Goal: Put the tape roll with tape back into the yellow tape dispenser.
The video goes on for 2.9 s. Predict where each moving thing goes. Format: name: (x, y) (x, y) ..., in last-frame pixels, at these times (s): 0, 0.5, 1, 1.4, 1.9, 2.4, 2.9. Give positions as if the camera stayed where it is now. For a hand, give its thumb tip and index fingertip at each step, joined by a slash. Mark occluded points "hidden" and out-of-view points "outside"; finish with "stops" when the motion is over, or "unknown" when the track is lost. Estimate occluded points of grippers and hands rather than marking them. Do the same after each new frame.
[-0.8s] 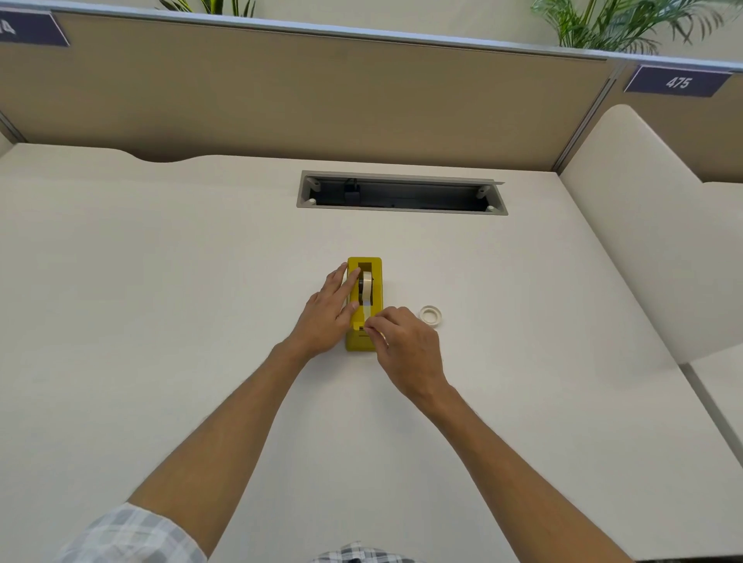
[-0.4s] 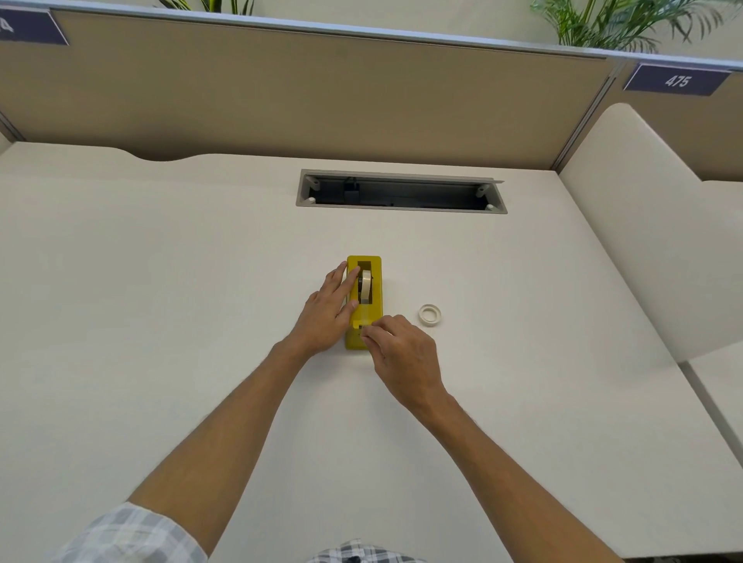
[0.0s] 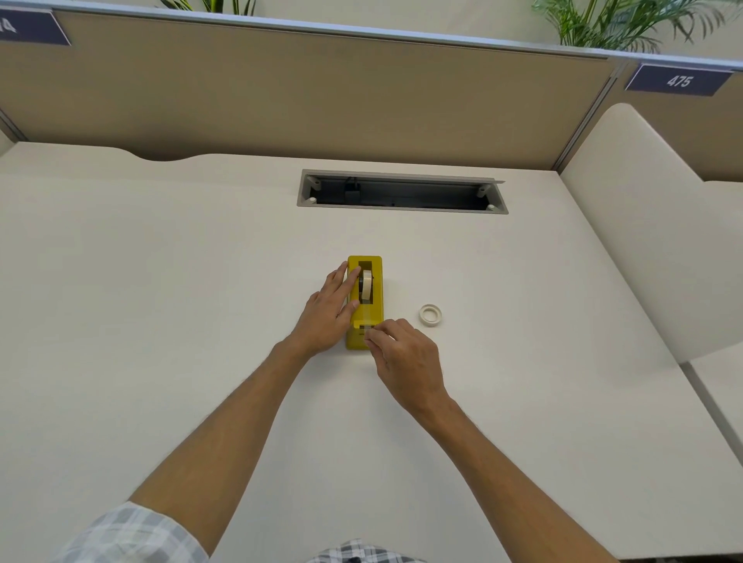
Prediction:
left hand: (355, 299)/(354, 267) (356, 300)/(354, 267) (353, 304)/(352, 284) (363, 327)/(361, 321) (365, 333)/(358, 318) (365, 335)/(358, 319) (362, 342)/(356, 319)
right hand: (371, 340)/(373, 340) (370, 346)/(372, 344) (365, 340)/(372, 343) (368, 341)/(371, 341) (370, 341)/(383, 330) (369, 335)/(377, 321) (369, 340)/(378, 319)

